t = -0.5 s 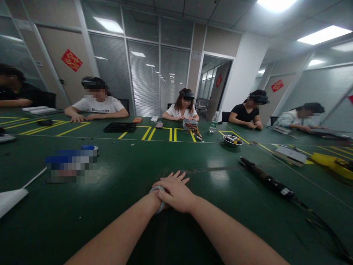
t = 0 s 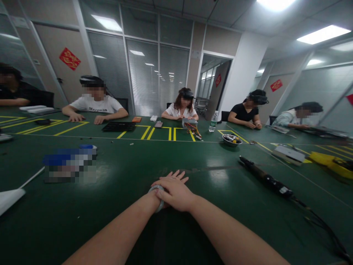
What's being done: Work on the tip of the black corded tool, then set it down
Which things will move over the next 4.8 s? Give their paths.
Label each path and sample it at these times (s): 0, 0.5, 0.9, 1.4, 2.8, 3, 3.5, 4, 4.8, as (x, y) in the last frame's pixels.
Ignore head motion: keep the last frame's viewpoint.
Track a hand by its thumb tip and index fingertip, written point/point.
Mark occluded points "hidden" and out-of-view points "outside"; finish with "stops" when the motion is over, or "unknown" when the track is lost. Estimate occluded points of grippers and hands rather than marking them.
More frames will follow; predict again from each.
black corded electric screwdriver: (266, 177) (266, 177) (266, 177) (263, 176) (157, 179) (157, 179) stops

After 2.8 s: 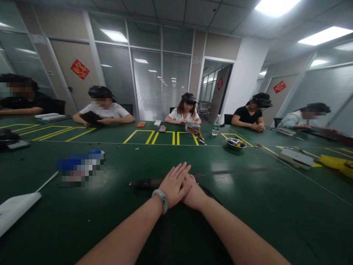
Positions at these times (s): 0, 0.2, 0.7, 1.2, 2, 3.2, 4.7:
left hand: (191, 185)/(191, 167) (192, 188)/(191, 168) (188, 189)/(188, 184) (190, 186)/(189, 186) (189, 188)/(190, 183) (190, 188)/(190, 185) (191, 188)/(192, 178)
right hand: (177, 190)/(174, 174) (196, 192)/(201, 178) (204, 177)/(207, 178) (212, 185)/(213, 184) (196, 189)/(196, 189) (198, 189)/(198, 189) (196, 184)/(192, 182)

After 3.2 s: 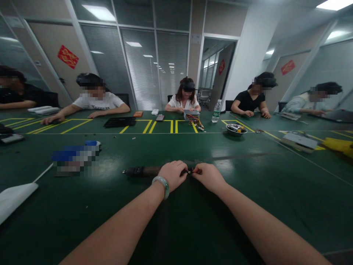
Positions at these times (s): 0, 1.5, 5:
black corded electric screwdriver: (156, 172) (156, 171) (286, 161)
left hand: (187, 174)/(187, 171) (188, 174)/(188, 164) (190, 185)/(195, 172)
right hand: (194, 175)/(195, 175) (193, 170)/(190, 168) (291, 170)/(312, 167)

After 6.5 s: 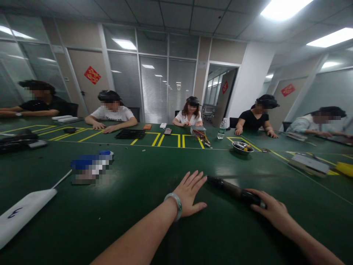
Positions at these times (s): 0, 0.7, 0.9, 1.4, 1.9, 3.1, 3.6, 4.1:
left hand: (206, 206)/(207, 178) (190, 190)/(199, 171) (197, 190)/(199, 178) (197, 190)/(195, 181) (197, 192)/(198, 188) stops

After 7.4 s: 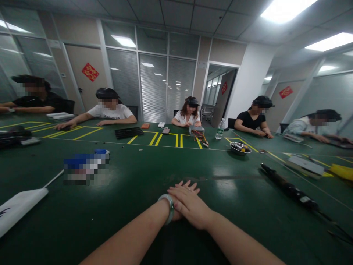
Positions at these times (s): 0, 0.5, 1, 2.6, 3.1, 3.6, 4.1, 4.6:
black corded electric screwdriver: (288, 188) (288, 188) (288, 188) (282, 181) (281, 182) (243, 182) (177, 182) (158, 185)
right hand: (176, 203)/(169, 192) (178, 206)/(171, 191) (181, 204)/(174, 191) (291, 189)/(302, 190) (291, 190)/(301, 190) unknown

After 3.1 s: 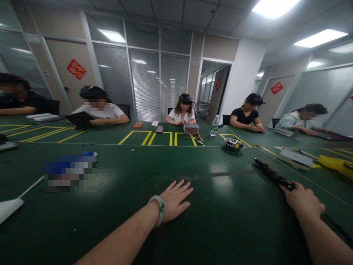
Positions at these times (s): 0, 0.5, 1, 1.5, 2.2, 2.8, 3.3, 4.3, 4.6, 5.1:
black corded electric screwdriver: (274, 176) (237, 179) (165, 185) (140, 190) (141, 190) (148, 187) (146, 187) (150, 189) (152, 188) (155, 189)

